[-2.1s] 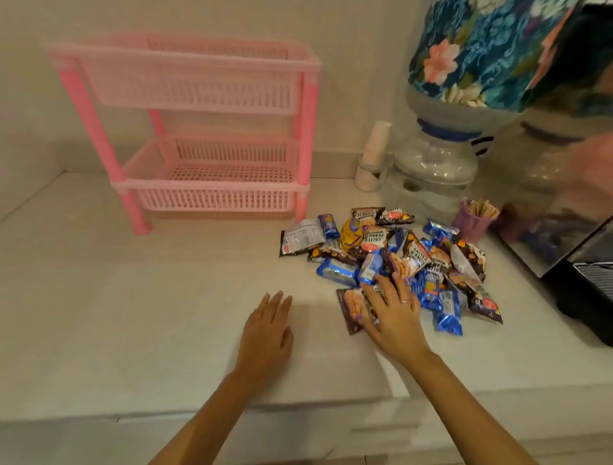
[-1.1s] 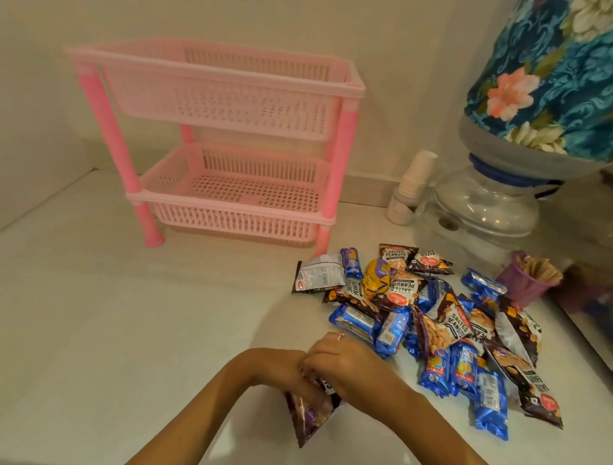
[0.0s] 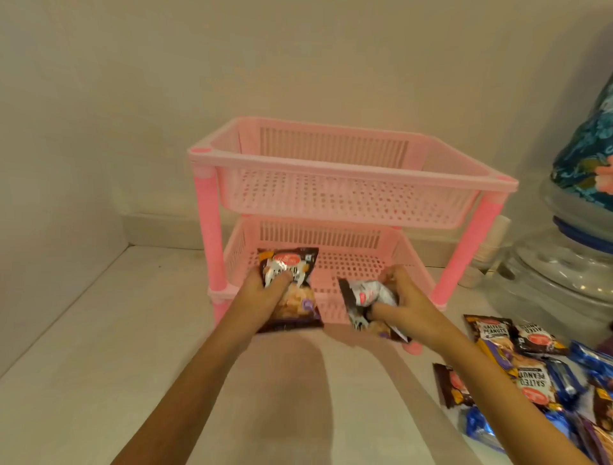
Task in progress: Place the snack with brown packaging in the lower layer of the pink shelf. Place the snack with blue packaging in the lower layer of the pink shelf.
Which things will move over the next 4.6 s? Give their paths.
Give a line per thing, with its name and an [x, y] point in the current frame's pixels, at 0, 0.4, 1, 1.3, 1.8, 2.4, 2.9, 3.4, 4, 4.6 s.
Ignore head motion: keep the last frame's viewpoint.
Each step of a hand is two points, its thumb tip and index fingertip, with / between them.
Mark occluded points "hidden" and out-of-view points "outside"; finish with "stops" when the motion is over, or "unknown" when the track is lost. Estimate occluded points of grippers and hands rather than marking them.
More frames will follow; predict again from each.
brown salted peanuts packet: [289, 289] [282, 261] [272, 271] [271, 270] [271, 269] [270, 270] [270, 259] [265, 258] stops
brown salted peanuts packet: [372, 307] [333, 269] [308, 273] [317, 274] [315, 263] [309, 273] [302, 261] stops
blue biscuit packet: [487, 428] [487, 428] [487, 428] [487, 428] [487, 428] [487, 428] [487, 428] [487, 428] [487, 428] [489, 454]
left hand: [289, 262]/[284, 258] [285, 243]/[261, 239] [289, 292]/[273, 255] [288, 293]/[273, 255] [289, 291]/[274, 254] [286, 291]/[274, 254] [276, 275]/[274, 243] [324, 274]/[319, 276] [357, 341]/[348, 297] outside/[492, 463]
right hand: [366, 306]/[378, 283] [326, 259]/[342, 254] [295, 292]/[307, 266] [294, 271]/[320, 276] [315, 258]/[318, 258] [298, 293]/[310, 259] [289, 280]/[299, 248] [337, 273]/[336, 265] [511, 416]/[526, 401] [524, 448]/[524, 417]

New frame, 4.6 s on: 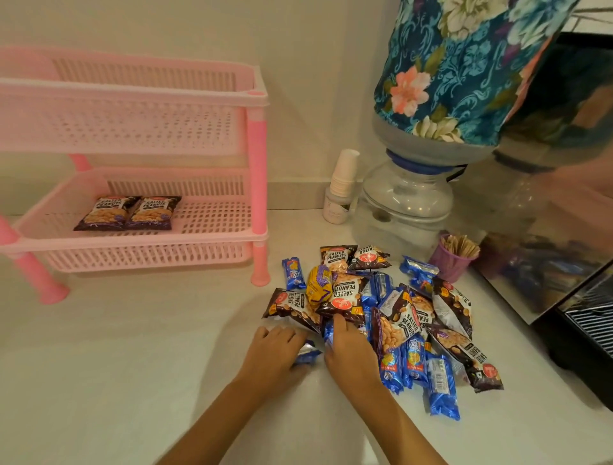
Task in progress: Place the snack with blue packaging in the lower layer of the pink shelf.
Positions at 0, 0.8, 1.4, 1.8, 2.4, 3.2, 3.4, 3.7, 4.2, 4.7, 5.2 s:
blue biscuit packet: [306, 352] [145, 233] [187, 200] [186, 209] [178, 205] stops
blue biscuit packet: [331, 333] [201, 224] [200, 205] stops
brown salted peanuts packet: [293, 307] [293, 307] [293, 307] [293, 307] [293, 307] [245, 250] [224, 202] [238, 201] [247, 209] [239, 202] [242, 205]
left hand: [309, 368]/[303, 359] [143, 206]/[147, 216] [186, 197]/[177, 193] [186, 215]/[187, 195] [174, 223]/[176, 211] [140, 227]/[151, 222] [134, 229]/[143, 229] stops
right hand: [327, 341]/[334, 316] [190, 210]/[205, 195] [191, 201]/[206, 200] [188, 210]/[200, 196] [215, 226]/[210, 223] [201, 253]/[210, 226] [197, 197]/[209, 180] [210, 195]/[228, 182] [212, 218]/[225, 203] [202, 204]/[219, 192] [216, 209]/[228, 199]

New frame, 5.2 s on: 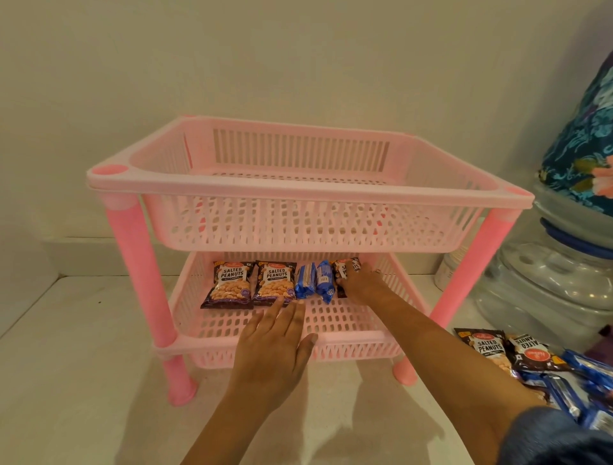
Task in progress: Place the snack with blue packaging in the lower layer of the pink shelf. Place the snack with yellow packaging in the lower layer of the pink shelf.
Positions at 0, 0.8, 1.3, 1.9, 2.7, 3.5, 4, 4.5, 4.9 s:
yellow snack packet: [488, 391] [488, 391] [488, 391] [479, 414] [537, 413] [285, 296] [248, 312] [246, 313] [241, 310]
small blue biscuit packet: [452, 363] [452, 363] [452, 363] [452, 363] [488, 408] [240, 299] [221, 321] [218, 318] [215, 315]
left hand: [308, 327]/[294, 316] [309, 328]/[294, 320] outside/[370, 427] [445, 454]/[440, 430] [501, 392]/[494, 382] [252, 289]/[237, 277] [231, 317]/[213, 307] [213, 306]/[218, 294] [340, 410]/[353, 395]
right hand: [341, 284]/[347, 271] [328, 271]/[326, 253] [492, 410]/[492, 387] [481, 431]/[474, 385] [544, 451]/[551, 389] [281, 315]/[285, 273] [245, 331]/[248, 291] [262, 326]/[267, 283] [380, 343]/[371, 334]

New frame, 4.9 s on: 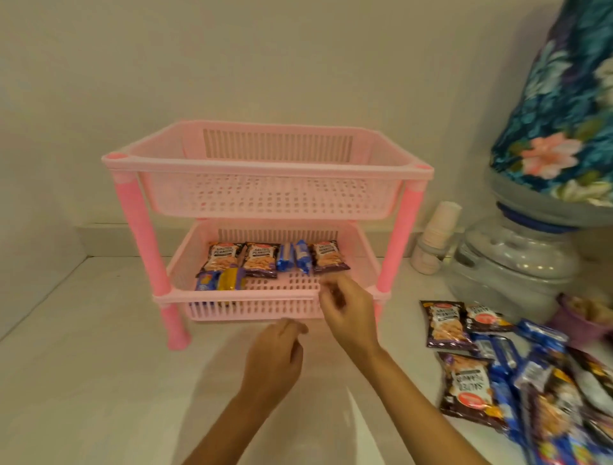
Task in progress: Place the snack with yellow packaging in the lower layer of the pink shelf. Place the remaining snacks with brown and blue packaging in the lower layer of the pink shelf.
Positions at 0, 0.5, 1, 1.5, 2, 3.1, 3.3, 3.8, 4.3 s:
brown salted peanuts packet: [470, 387] [467, 377] [451, 402] [440, 403] [371, 358] [266, 283] stops
blue biscuit packet: [506, 405] [506, 405] [500, 399] [495, 395] [408, 354] [300, 282] stops
left hand: [295, 344]/[307, 334] [350, 389]/[355, 374] [461, 380]/[417, 369] [439, 396]/[411, 384] [377, 324]/[343, 324] [267, 276]/[268, 252] [266, 289]/[277, 271] [272, 266]/[275, 258] [372, 410]/[376, 397]
right hand: [323, 290]/[317, 283] [440, 402]/[453, 372] [482, 368]/[478, 348] [472, 416]/[477, 373] [387, 335]/[386, 341] [289, 278]/[302, 275] [285, 281]/[304, 280] [317, 253]/[320, 259] [487, 341]/[480, 333]

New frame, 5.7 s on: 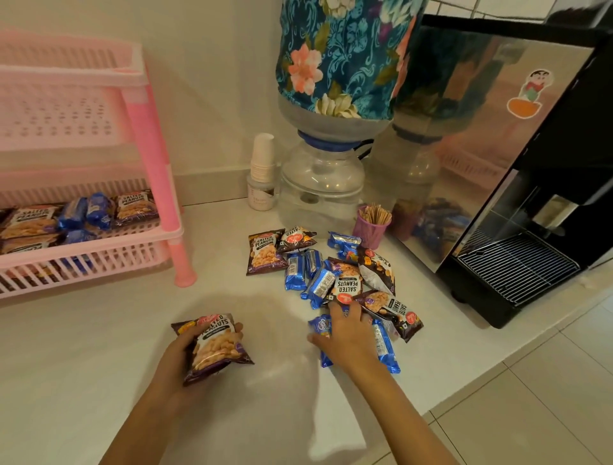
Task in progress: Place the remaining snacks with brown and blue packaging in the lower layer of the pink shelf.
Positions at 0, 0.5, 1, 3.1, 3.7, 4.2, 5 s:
brown salted peanuts packet: [214, 346] [120, 329] outside outside outside outside outside
pair of blue biscuit packets: [328, 336] [256, 328] [100, 264] [123, 235] stops
blue biscuit packet: [321, 285] [321, 285] [321, 285] [319, 283] [83, 215] [154, 229] [155, 227]
left hand: [214, 324]/[232, 323] [147, 315]/[160, 316] outside [12, 205]/[0, 210] [2, 204]/outside [3, 207]/outside [15, 243]/outside
right hand: [306, 333]/[328, 302] [242, 336]/[254, 307] [79, 268]/[92, 234] [309, 276]/[334, 263] [70, 230]/[86, 196] [147, 211]/[150, 198] [165, 252]/[165, 244]

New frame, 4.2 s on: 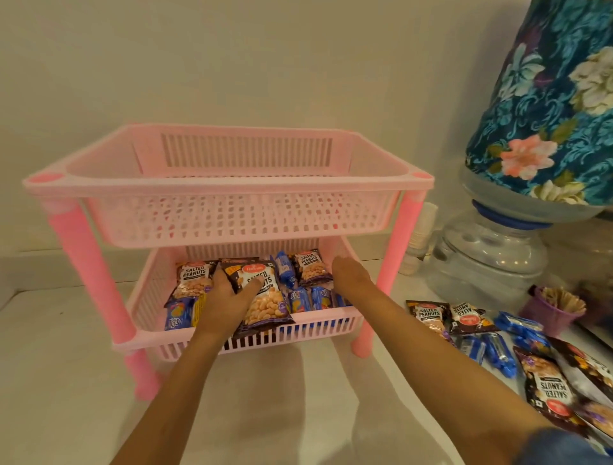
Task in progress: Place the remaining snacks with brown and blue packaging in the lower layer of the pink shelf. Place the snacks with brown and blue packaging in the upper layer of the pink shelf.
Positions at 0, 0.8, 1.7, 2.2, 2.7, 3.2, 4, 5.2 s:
brown salted peanuts packet: [259, 294] [283, 322] [388, 394] [266, 194] [167, 129] [173, 172] [157, 173] hidden
blue biscuit packet: [472, 350] [472, 350] [454, 351] [396, 230] [247, 128] [225, 168] [205, 164] hidden
left hand: [259, 275]/[238, 264] [290, 317]/[276, 295] [392, 369]/[370, 354] [262, 148]/[272, 168] [179, 117]/[171, 129] [178, 184]/[175, 159] [217, 158]/[207, 132] [551, 385]/[518, 371]
right hand: [341, 279]/[339, 265] [391, 333]/[388, 324] [449, 336]/[474, 334] [372, 199]/[374, 207] [223, 111]/[255, 109] [209, 162]/[224, 159] [251, 121]/[250, 122] [578, 372]/[576, 350]

